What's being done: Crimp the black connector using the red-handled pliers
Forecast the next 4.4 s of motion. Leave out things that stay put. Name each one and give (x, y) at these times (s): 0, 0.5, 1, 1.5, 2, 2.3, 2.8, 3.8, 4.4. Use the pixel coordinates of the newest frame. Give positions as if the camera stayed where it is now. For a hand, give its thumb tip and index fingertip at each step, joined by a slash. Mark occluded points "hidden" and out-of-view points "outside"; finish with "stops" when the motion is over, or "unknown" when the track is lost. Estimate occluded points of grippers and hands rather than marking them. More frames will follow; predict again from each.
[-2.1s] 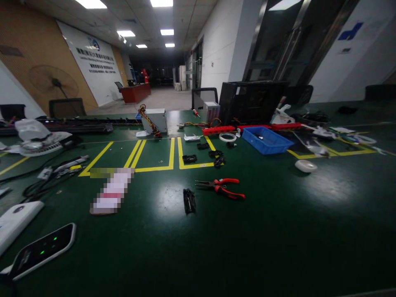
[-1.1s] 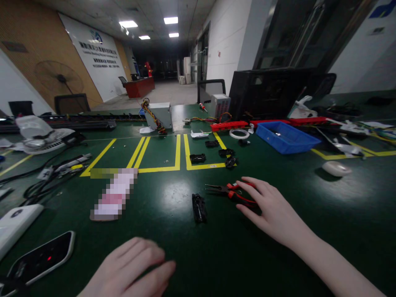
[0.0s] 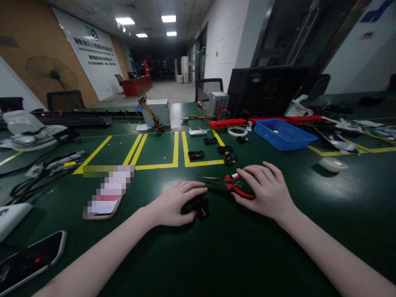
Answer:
red-handled needle-nose pliers: (228, 183) (238, 197) (229, 200) (229, 202) (230, 202) (232, 200) (227, 199) (226, 197) (232, 197)
black connector with bundled cable: (197, 205) (199, 203) (196, 202) (195, 201) (195, 200) (195, 199) stops
left hand: (193, 212)/(209, 190) (198, 208)/(206, 198) (197, 208)/(199, 205) (197, 208)/(199, 205) stops
right hand: (235, 189)/(236, 170) (247, 203)/(243, 177) (235, 205)/(232, 187) (236, 208)/(231, 191) (236, 209)/(234, 193) (238, 207)/(233, 190) (231, 210)/(229, 195) (232, 211)/(233, 198) (237, 211)/(238, 200)

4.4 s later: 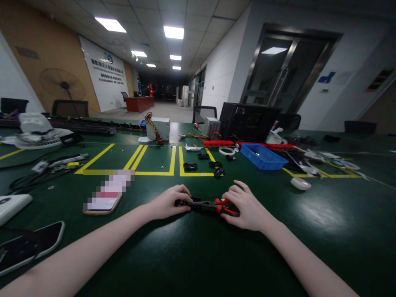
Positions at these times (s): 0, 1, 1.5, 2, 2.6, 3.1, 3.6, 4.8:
red-handled needle-nose pliers: (218, 205) (219, 205) (219, 205) (217, 206) (216, 206) (217, 200) (222, 194) (217, 205)
right hand: (222, 214)/(223, 204) (222, 213)/(223, 203) (222, 214)/(223, 203) (221, 214)/(221, 203) (219, 215)/(220, 204) (224, 203)/(219, 189) (225, 198)/(226, 195) (217, 210)/(218, 194)

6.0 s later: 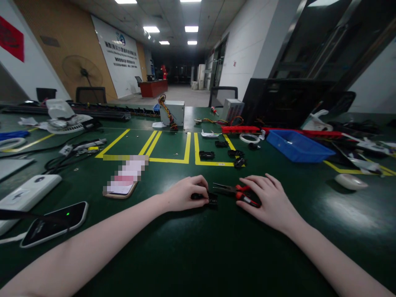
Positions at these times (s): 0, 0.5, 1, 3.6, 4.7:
black connector with bundled cable: (205, 198) (206, 201) (194, 198) (205, 200) (205, 202)

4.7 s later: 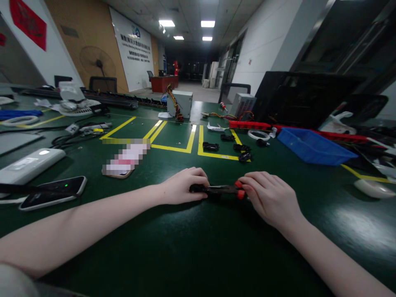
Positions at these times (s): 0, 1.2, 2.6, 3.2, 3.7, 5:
right hand: (244, 183)/(239, 181) (233, 201)/(238, 186) (232, 195)/(241, 191) (230, 194)/(239, 194) (233, 194)/(240, 193) (243, 196)/(243, 176)

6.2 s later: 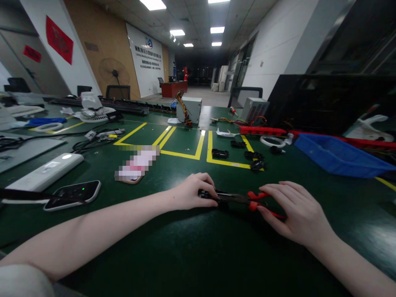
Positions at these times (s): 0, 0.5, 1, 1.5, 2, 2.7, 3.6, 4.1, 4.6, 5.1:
right hand: (260, 205)/(258, 191) (261, 204)/(257, 191) (255, 205)/(252, 193) (258, 205)/(256, 197) (246, 210)/(251, 198) (249, 209)/(255, 195) (255, 209)/(258, 192) (252, 212)/(257, 196) stops

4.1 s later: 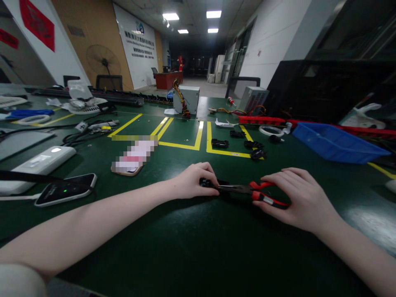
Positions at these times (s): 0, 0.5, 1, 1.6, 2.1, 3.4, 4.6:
right hand: (255, 199)/(259, 183) (254, 199)/(258, 182) (254, 199)/(257, 184) (253, 197)/(258, 186) (255, 197)/(259, 185) (253, 201)/(251, 188) (258, 201)/(255, 187)

